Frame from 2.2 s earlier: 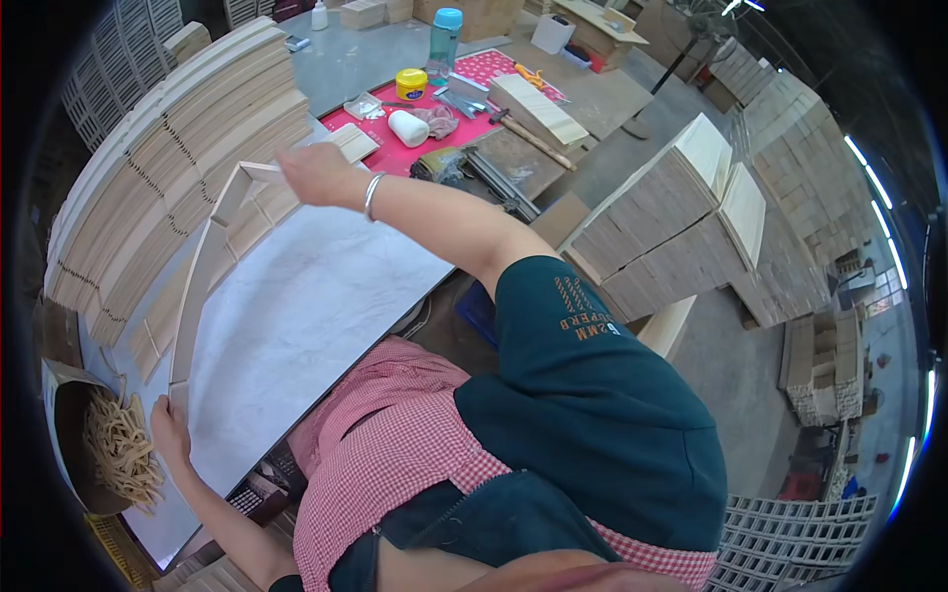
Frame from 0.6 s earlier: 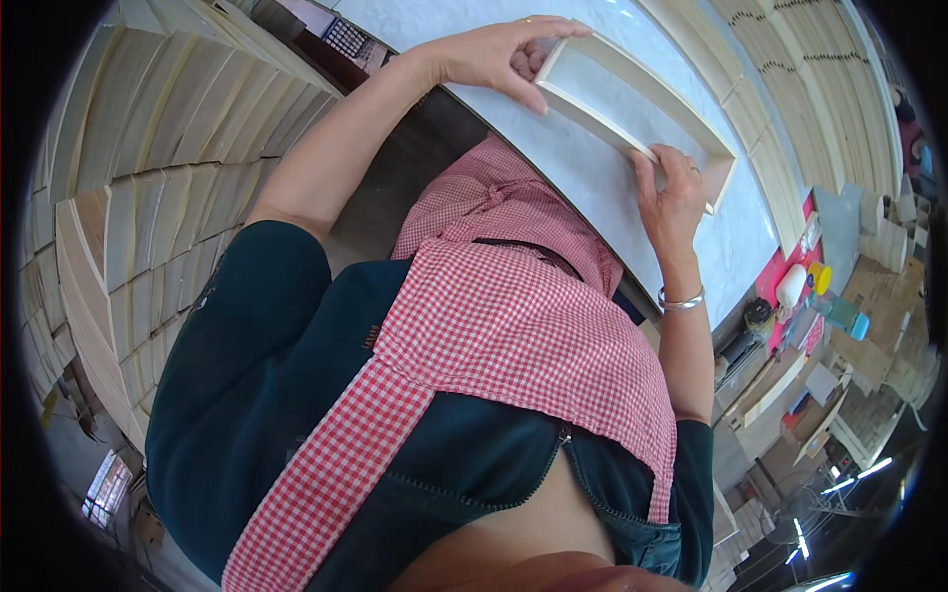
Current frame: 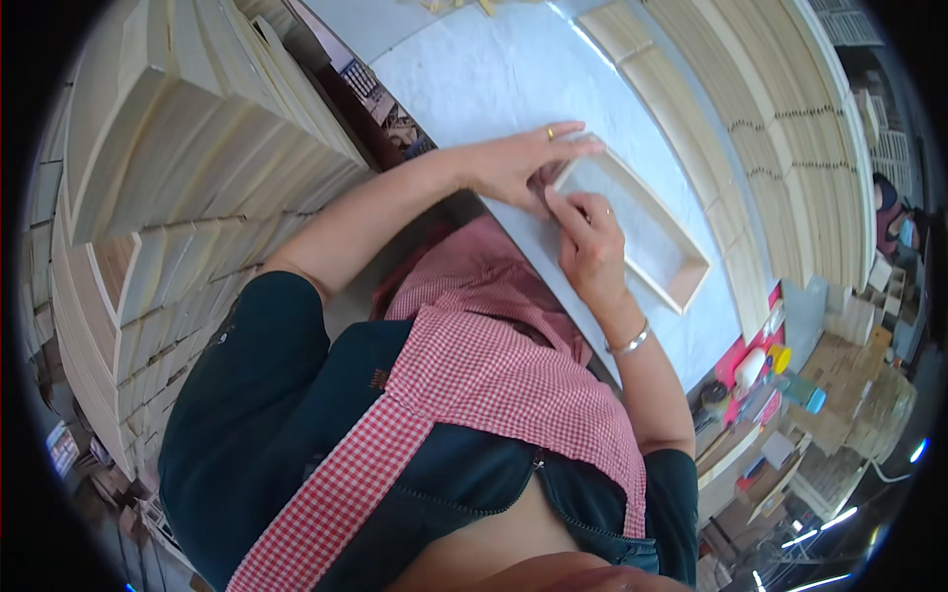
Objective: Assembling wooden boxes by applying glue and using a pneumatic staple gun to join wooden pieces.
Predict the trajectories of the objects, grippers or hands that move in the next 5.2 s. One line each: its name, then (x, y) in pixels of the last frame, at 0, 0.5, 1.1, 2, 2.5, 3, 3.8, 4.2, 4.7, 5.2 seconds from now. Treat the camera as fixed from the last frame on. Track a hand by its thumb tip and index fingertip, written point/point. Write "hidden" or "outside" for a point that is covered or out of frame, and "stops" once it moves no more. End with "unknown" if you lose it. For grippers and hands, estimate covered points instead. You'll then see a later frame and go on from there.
rectangular wooden box frame: (630, 222) (609, 217) (614, 211) (631, 245) (608, 226) (611, 236) (608, 239) (603, 238) (597, 227) (598, 230)
tan rubber band: hidden outside (647, 86) (586, 190) (591, 150) (596, 150) (607, 200) (529, 171) (528, 179) hidden
left hand: (545, 202)/(598, 148) (541, 205)/(604, 160) (534, 204)/(592, 128) (531, 215)/(582, 150) (531, 216)/(579, 145) (529, 221)/(577, 147) (527, 215)/(576, 150) (521, 216)/(573, 151) (507, 206)/(558, 161) (526, 210)/(537, 191)
right hand: (563, 224)/(546, 196) (533, 10)/outside (675, 53)/(678, 52) (547, 226)/(550, 223) (613, 152)/(623, 167) (626, 145)/(646, 173) (639, 334)/(643, 321) (671, 321)/(694, 292) (651, 267)/(680, 246) (653, 265)/(681, 245)

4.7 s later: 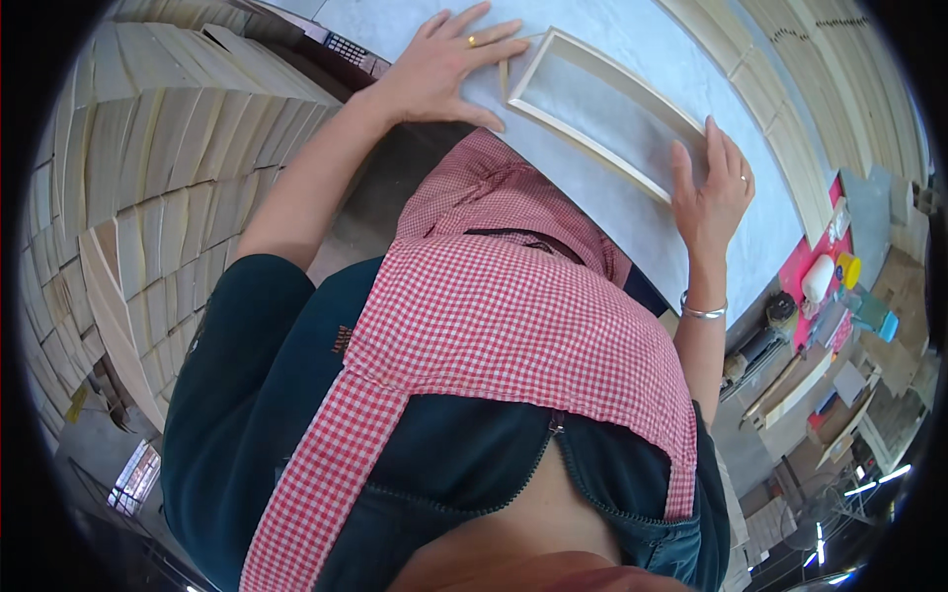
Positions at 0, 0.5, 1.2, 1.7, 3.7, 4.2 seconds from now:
rectangular wooden box frame: (607, 115) (605, 117) (624, 117) (625, 110) (624, 112) (620, 96)
white glue bottle with red nozzle: (818, 277) (818, 277) (818, 277) (818, 269) (655, 76) (712, 133)
left hand: (492, 108)/(527, 46) (503, 102)/(513, 82) (501, 83)/(514, 57) (442, 57)/(456, 68) (528, 89)/(532, 64) (523, 88)/(528, 61)
right hand: (675, 148)/(704, 120) (677, 146)/(705, 119) (696, 238)/(712, 219) (806, 258)/(811, 276) (632, 86)/(701, 70) (690, 132)/(750, 130)

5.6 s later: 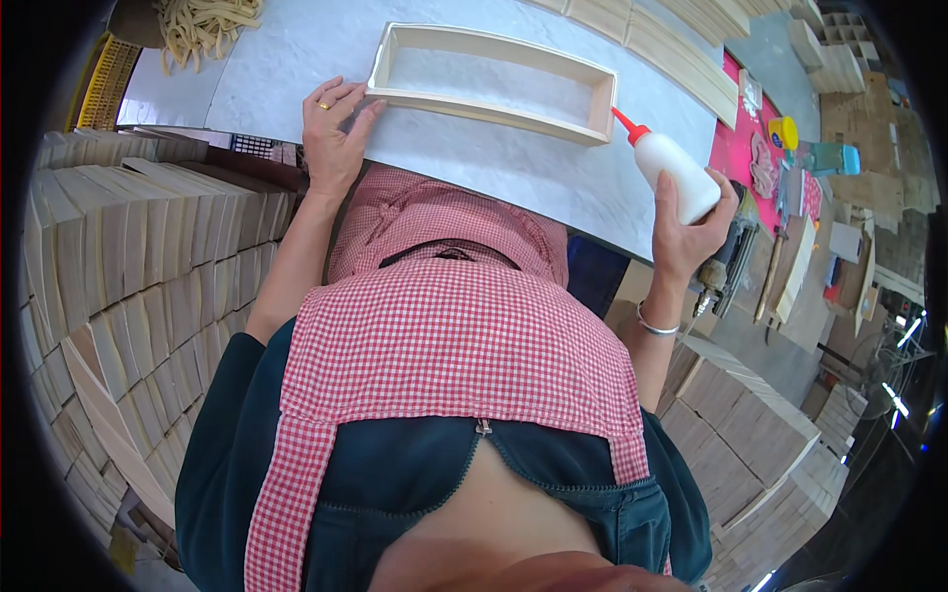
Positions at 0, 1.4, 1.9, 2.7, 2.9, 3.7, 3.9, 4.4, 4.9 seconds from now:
rectangular wooden box frame: (493, 83) (491, 76) (490, 86) (491, 84) (491, 84) (491, 84) (491, 84) (475, 100) (475, 112)
white glue bottle with red nozzle: (673, 173) (572, 152) (648, 193) (747, 171) (770, 135) (754, 148) stops
flat wooden base panel: hidden hidden hidden hidden hidden (792, 259) (814, 261) (523, 50) (485, 72)
left hand: (380, 107)/(368, 86) (385, 105)/(378, 84) (380, 106)/(370, 87) (350, 118)/(346, 100) (340, 120)/(339, 103) (323, 119)/(320, 99) (332, 118)/(327, 99) (374, 109)/(361, 92) (379, 96)/(371, 84)
right hand: (663, 175)/(707, 170) (557, 159)/(607, 132) (636, 198)/(682, 189) (746, 172)/(759, 193) (761, 133)/(776, 156) (771, 288)/(774, 311) (789, 283)/(787, 305) (619, 128)/(647, 63) (587, 124)/(592, 58)

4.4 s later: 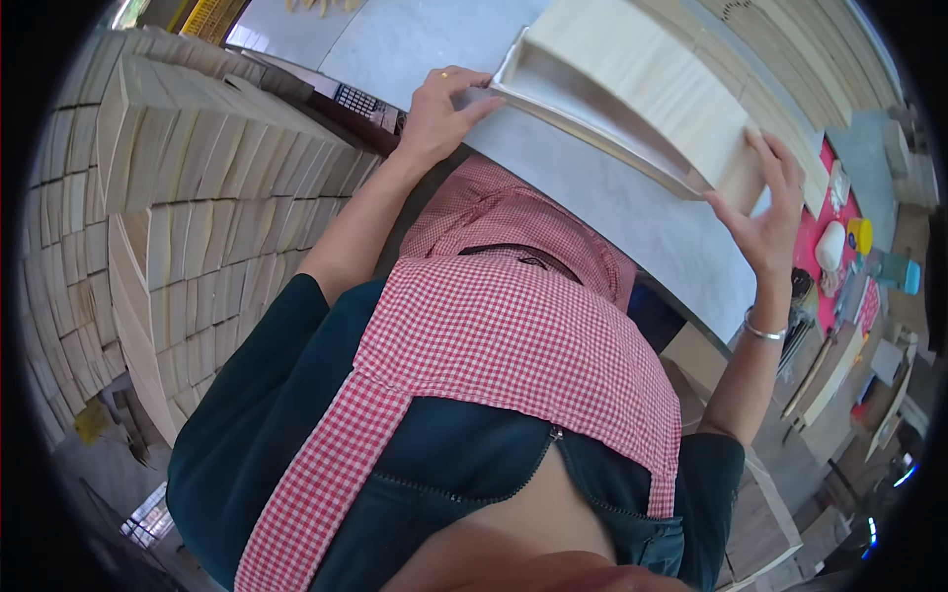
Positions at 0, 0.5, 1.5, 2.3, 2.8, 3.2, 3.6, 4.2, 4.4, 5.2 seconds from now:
rectangular wooden box frame: (592, 123) (590, 134) (581, 133) (598, 139) (604, 143) (641, 169) hidden hidden hidden hidden
flat wooden base panel: (649, 89) (610, 99) (611, 98) (626, 105) (628, 110) (656, 126) (635, 112) (623, 105) (616, 102) (605, 110)
yellow pneumatic staple gun: (797, 311) (797, 311) (797, 311) (797, 311) (797, 311) (797, 311) (797, 311) (788, 314) (793, 312) (759, 268)
left hand: (495, 101)/(486, 81) (504, 91)/(498, 76) (494, 87)/(486, 74) (483, 87)/(480, 75) (468, 86)/(466, 72) (643, 175)/(652, 140) (653, 176)/(657, 143) (676, 182)/(686, 145) (691, 190)/(689, 154) (697, 195)/(694, 170)
right hand: (718, 190)/(758, 135) (690, 178)/(710, 115) (680, 176)/(713, 126) (701, 203)/(700, 204) (703, 199)/(704, 196) (717, 153)/(720, 143) (707, 147)/(707, 145) (768, 326)/(786, 337) (774, 325)/(786, 337) (732, 287)/(735, 302)

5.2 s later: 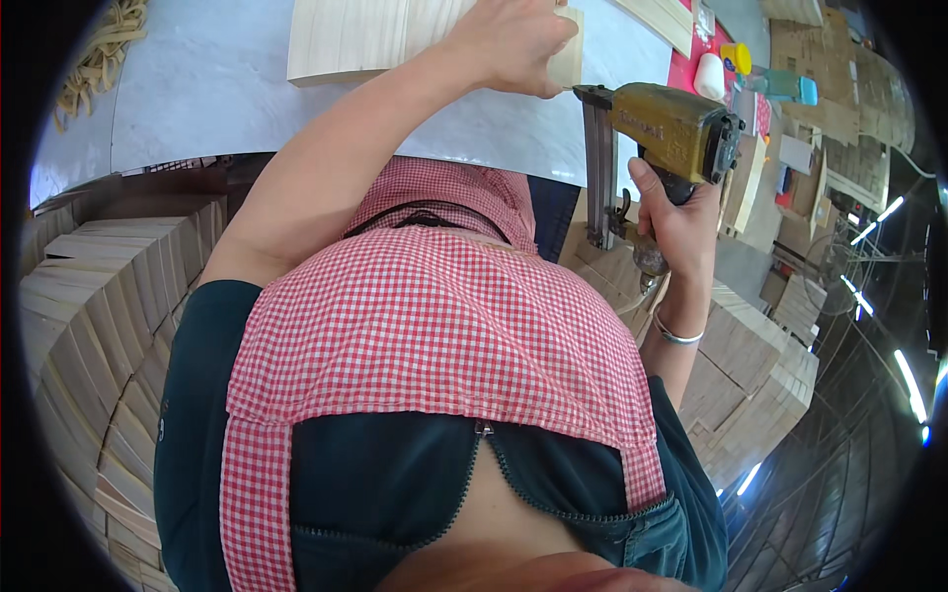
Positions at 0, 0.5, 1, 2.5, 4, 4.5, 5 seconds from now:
rectangular wooden box frame: hidden hidden hidden hidden (494, 87) (450, 70) (406, 56)
flat wooden base panel: (422, 33) (426, 32) (428, 32) (451, 32) (518, 41) (517, 41) (498, 28)
yellow pneumatic staple gun: (659, 145) (663, 121) (663, 104) (680, 61) (638, 139) (640, 125) (560, 117)
left hand: (558, 82)/(545, 56) (563, 74)/(558, 42) (564, 77)/(559, 44) (437, 70)/(434, 2) (440, 88)/(437, 44) (439, 87)/(437, 41) (424, 94)/(424, 16)
right hand: (634, 167)/(642, 179) (638, 142)/(641, 158) (638, 119)/(643, 135) (667, 77)/(680, 105) (618, 155)/(620, 171) (621, 149)/(629, 162) (548, 156)/(565, 143)

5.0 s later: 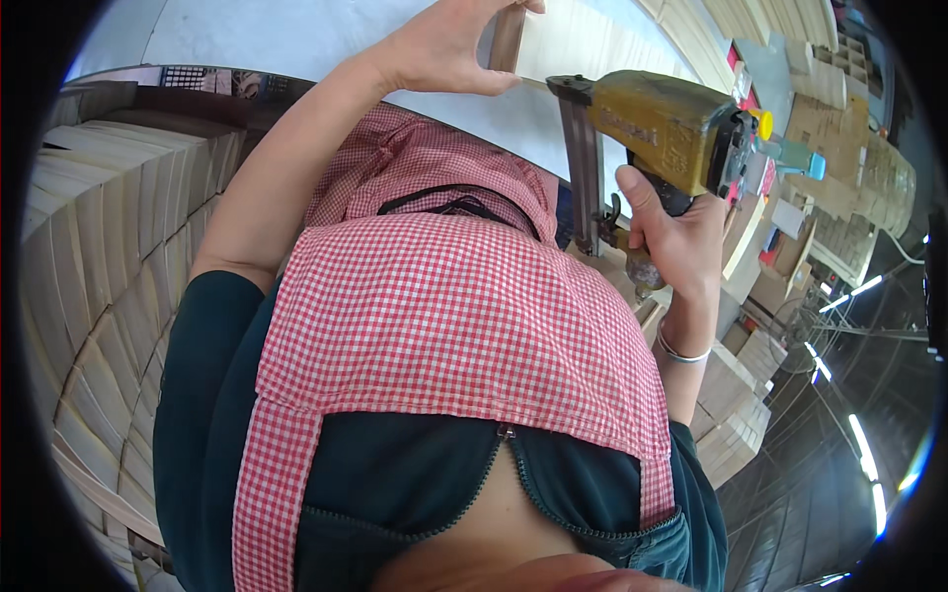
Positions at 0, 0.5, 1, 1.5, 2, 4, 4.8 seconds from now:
rectangular wooden box frame: (507, 41) (508, 39) (511, 37) (511, 28) (509, 33) (629, 107) outside
flat wooden base panel: (600, 47) (599, 40) (577, 21) (567, 14) (574, 55) (616, 60) outside
yellow pneumatic staple gun: (649, 145) (634, 136) (638, 82) (643, 59) (657, 16) (751, 163) (698, 219)
left hand: (511, 83)/(536, 11) (515, 82)/outside (525, 82)/outside (535, 68)/outside (531, 64)/outside (573, 60)/(599, 18) (352, 59)/(352, 32)
right hand: (624, 175)/(636, 167) (598, 168)/(611, 167) (608, 117)/(623, 117) (619, 102)/(638, 102) (640, 50)/(657, 66) (735, 165)/(741, 167) (679, 132)/(695, 126)

